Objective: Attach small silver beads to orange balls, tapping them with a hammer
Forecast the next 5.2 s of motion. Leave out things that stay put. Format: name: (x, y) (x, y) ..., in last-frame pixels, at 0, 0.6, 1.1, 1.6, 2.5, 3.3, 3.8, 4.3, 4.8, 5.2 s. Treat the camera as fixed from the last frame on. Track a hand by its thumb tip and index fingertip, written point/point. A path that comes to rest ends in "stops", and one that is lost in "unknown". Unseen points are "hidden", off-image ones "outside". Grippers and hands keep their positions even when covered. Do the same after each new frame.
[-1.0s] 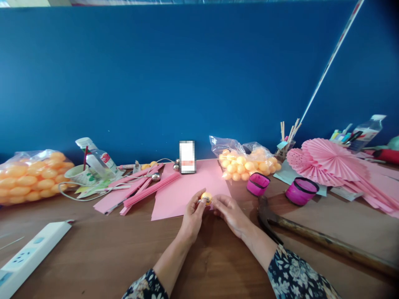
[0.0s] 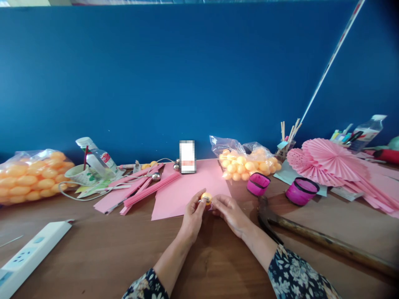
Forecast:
orange ball with silver beads: (206, 198) (206, 198) (206, 198) (207, 198) (207, 199) (207, 200) (196, 195) (196, 199) (198, 204) (201, 199)
left hand: (206, 198)/(205, 189) (205, 198)/(205, 190) (205, 198)/(205, 190) (206, 199)/(205, 190) (207, 201)/(207, 192) (208, 201)/(205, 190) (191, 192)/(194, 189) (192, 194)/(196, 192) (193, 195)/(202, 196) (204, 198)/(202, 189)
right hand: (214, 199)/(212, 205) (214, 199)/(212, 205) (214, 199)/(212, 205) (215, 199)/(212, 205) (214, 201)/(214, 205) (214, 201)/(213, 205) (218, 197)/(214, 197) (210, 203)/(208, 204) (216, 200)/(214, 203) (218, 198)/(216, 202)

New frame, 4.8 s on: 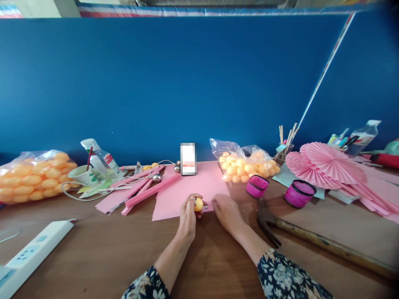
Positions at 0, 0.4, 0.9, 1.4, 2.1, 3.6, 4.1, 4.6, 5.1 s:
orange ball with silver beads: (198, 204) (201, 200) (201, 199) (203, 197) (207, 198) stops
left hand: (193, 196)/(202, 197) (204, 199)/(202, 190) (206, 199)/(201, 191) (205, 200)/(200, 190) (210, 203)/(205, 191) stops

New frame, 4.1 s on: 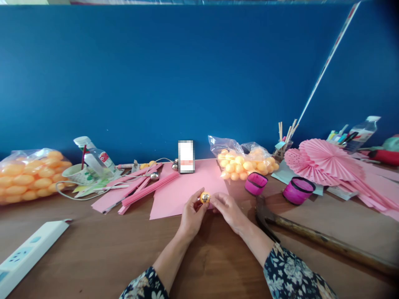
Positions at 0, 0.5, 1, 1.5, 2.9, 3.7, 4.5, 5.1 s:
orange ball with silver beads: (205, 198) (205, 198) (205, 198) (205, 198) (207, 199) (195, 194) stops
left hand: (209, 202)/(204, 189) (208, 202)/(203, 189) (209, 203)/(204, 189) (208, 203)/(204, 190) (209, 206)/(206, 192) (196, 192)/(194, 186) (189, 192)/(191, 186) (191, 192)/(193, 187)
right hand: (212, 198)/(210, 202) (212, 198)/(209, 202) (212, 198)/(209, 202) (211, 199)/(210, 202) (212, 199)/(212, 200) (216, 194)/(216, 193) (209, 206)/(207, 207) (209, 205)/(209, 207)

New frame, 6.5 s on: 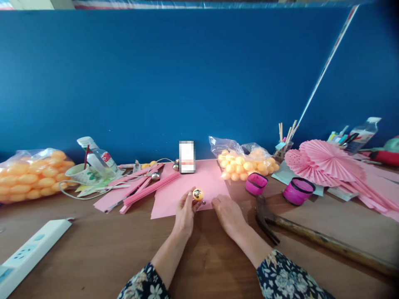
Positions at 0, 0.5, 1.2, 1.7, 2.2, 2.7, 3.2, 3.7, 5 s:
left hand: (192, 192)/(195, 188) (192, 192)/(196, 188) (193, 193)/(196, 188) (196, 193)/(197, 188) (201, 196)/(201, 189) (203, 196)/(203, 189) (203, 196)/(203, 189) (204, 197)/(203, 190) (205, 199)/(205, 191)
right hand: (217, 205)/(216, 207) (220, 206)/(217, 207) (217, 204)/(211, 203) (215, 201)/(211, 205) (214, 198)/(213, 200) (211, 200)/(210, 203) stops

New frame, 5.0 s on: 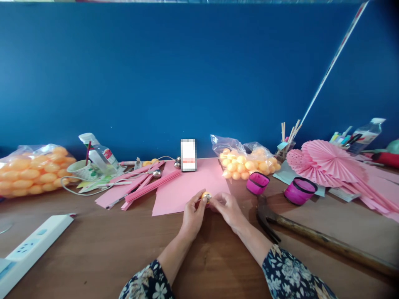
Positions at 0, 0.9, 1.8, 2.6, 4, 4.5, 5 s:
orange ball with silver beads: (206, 197) (203, 193) (197, 194) (197, 195) (215, 204) stops
wooden-handled claw hammer: (311, 234) (311, 234) (311, 234) (311, 234) (278, 265) (275, 262) (273, 264)
left hand: (207, 197)/(206, 190) (199, 191)/(202, 186) (190, 189)/(197, 184) (199, 195)/(197, 187) (214, 205)/(216, 197) (218, 211)/(216, 198) (217, 211)/(212, 204)
right hand: (211, 199)/(213, 202) (214, 195)/(214, 199) (207, 206)/(203, 206) (243, 218)/(236, 207) (261, 242)/(254, 246) (255, 236)/(252, 248) (254, 237)/(251, 248)

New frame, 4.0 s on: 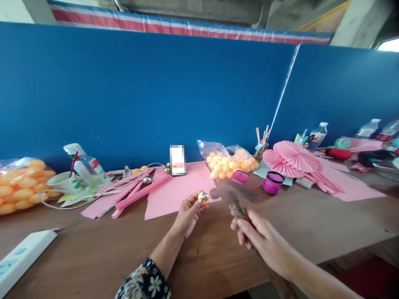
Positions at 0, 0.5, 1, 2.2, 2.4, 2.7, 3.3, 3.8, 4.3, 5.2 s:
orange ball with silver beads: (203, 199) (202, 200) (202, 200) (205, 199) (206, 200) (207, 200) (200, 197) (200, 197) (188, 189) (183, 190)
wooden-handled claw hammer: (254, 238) (252, 237) (250, 238) (253, 235) (253, 238) (256, 240) (288, 235) (298, 232) (295, 226) (286, 214)
left hand: (203, 200)/(204, 193) (206, 204)/(204, 194) (206, 204)/(201, 200) (204, 200)/(207, 192) (205, 202)/(207, 190) (206, 203)/(207, 190) (199, 197)/(200, 189) (200, 196)/(201, 190) (188, 191)/(188, 185) (181, 189)/(184, 189)
right hand: (239, 220)/(235, 226) (235, 216)/(234, 228) (234, 218)/(233, 228) (238, 213)/(237, 223) (237, 214)/(236, 224) (237, 216)/(235, 227) (255, 219)/(250, 210) (264, 215)/(260, 207) (265, 213)/(260, 206) (196, 203)/(196, 195)

